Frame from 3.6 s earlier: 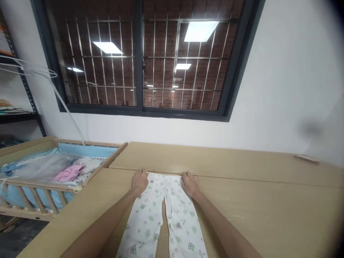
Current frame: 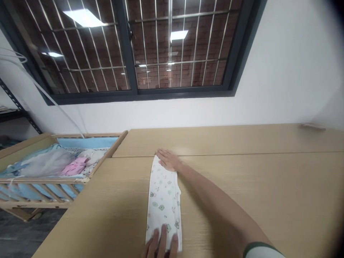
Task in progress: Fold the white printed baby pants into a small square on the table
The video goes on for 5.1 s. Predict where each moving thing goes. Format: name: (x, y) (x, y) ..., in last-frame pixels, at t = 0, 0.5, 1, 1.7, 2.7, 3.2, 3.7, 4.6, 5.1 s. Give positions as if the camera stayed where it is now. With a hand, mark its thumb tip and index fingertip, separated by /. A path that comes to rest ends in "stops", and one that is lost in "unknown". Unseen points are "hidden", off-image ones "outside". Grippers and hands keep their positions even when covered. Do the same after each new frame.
white printed baby pants: (164, 199) (165, 202) (169, 217) (171, 191) (167, 190) (166, 181) (167, 173) (169, 174) (167, 171)
right hand: (160, 162)/(155, 154) outside/(172, 249) outside (171, 169)/(167, 162) (164, 175)/(158, 165) (180, 197)/(175, 191) (177, 167)/(178, 167) (174, 180)/(172, 165) (174, 161)/(175, 154)

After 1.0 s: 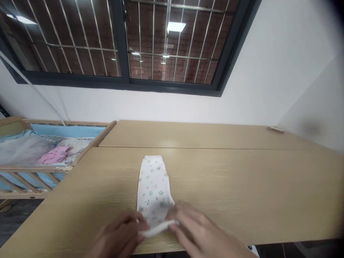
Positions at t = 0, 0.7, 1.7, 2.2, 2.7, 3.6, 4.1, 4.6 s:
white printed baby pants: (154, 195) (157, 177) (154, 176) (154, 168) (155, 161) (156, 162) (155, 159) (155, 165)
left hand: (140, 222)/(147, 218) (150, 169)/(150, 162) (157, 204)/(154, 187) (143, 172)/(142, 177) (146, 156)/(145, 153) (155, 169)/(152, 155) (146, 159)/(147, 155) (154, 169)/(153, 167)
right hand: (173, 226)/(166, 225) (159, 157)/(155, 151) (152, 163)/(147, 154) (165, 182)/(161, 177) (164, 157)/(165, 157) (161, 168)/(161, 155) (162, 151)/(164, 144) (151, 151)/(150, 145)

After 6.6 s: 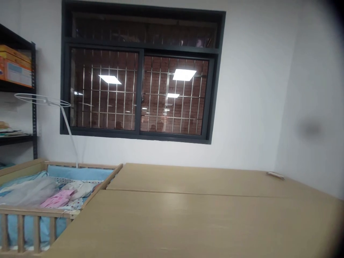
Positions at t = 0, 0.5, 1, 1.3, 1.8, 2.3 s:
white printed baby pants: hidden hidden (158, 236) (162, 247) (164, 236) (165, 238)

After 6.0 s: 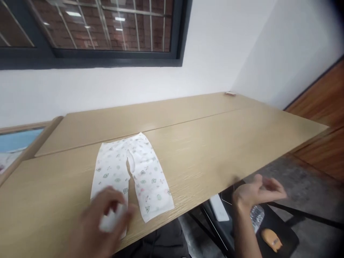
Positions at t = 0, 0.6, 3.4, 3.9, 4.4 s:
white printed baby pants: (130, 179) (130, 184) (119, 183) (112, 191) (109, 192)
left hand: (129, 200)/(120, 202) (171, 208)/(169, 197) unknown
right hand: (257, 177)/(270, 180) (142, 137)/(144, 136) (109, 145)/(101, 138) outside/(113, 233) (124, 221)/(118, 223)

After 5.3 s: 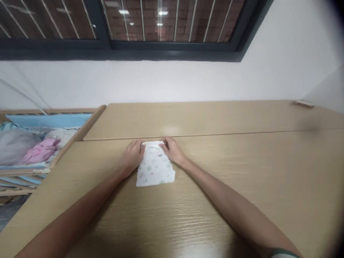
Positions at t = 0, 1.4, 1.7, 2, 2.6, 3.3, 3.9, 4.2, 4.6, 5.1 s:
white printed baby pants: (155, 166) (155, 163) (154, 165) (153, 164) (147, 160) (152, 158) (151, 158) (150, 156) (156, 159) (157, 168)
left hand: (143, 145)/(145, 142) (163, 202)/(160, 195) (159, 198)/(162, 183) (146, 187)/(147, 179) (133, 166)/(133, 166) (141, 165)/(143, 156) (147, 173)/(143, 154) (147, 172)/(146, 157) (143, 168)/(145, 163) (147, 171)/(145, 164)
right hand: (161, 143)/(161, 143) (141, 181)/(133, 171) (151, 159)/(144, 148) (157, 161)/(157, 162) (158, 167)/(155, 164) (164, 153)/(166, 145) (161, 157)/(162, 147) (158, 170)/(154, 151) (162, 160)/(163, 146) (160, 148)/(160, 140)

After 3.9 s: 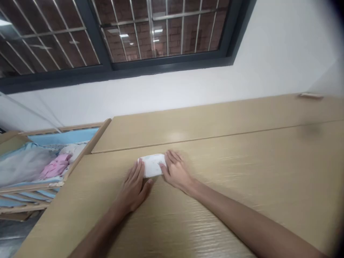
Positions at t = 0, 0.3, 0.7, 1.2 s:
white printed baby pants: (153, 166) (151, 164) (156, 165) (159, 175)
left hand: (149, 180)/(144, 162) (150, 180)/(147, 164) (145, 175)/(147, 170) (149, 179)/(147, 171)
right hand: (162, 163)/(163, 154) (160, 176)/(155, 159) (162, 166)/(162, 152) (160, 155)/(160, 147)

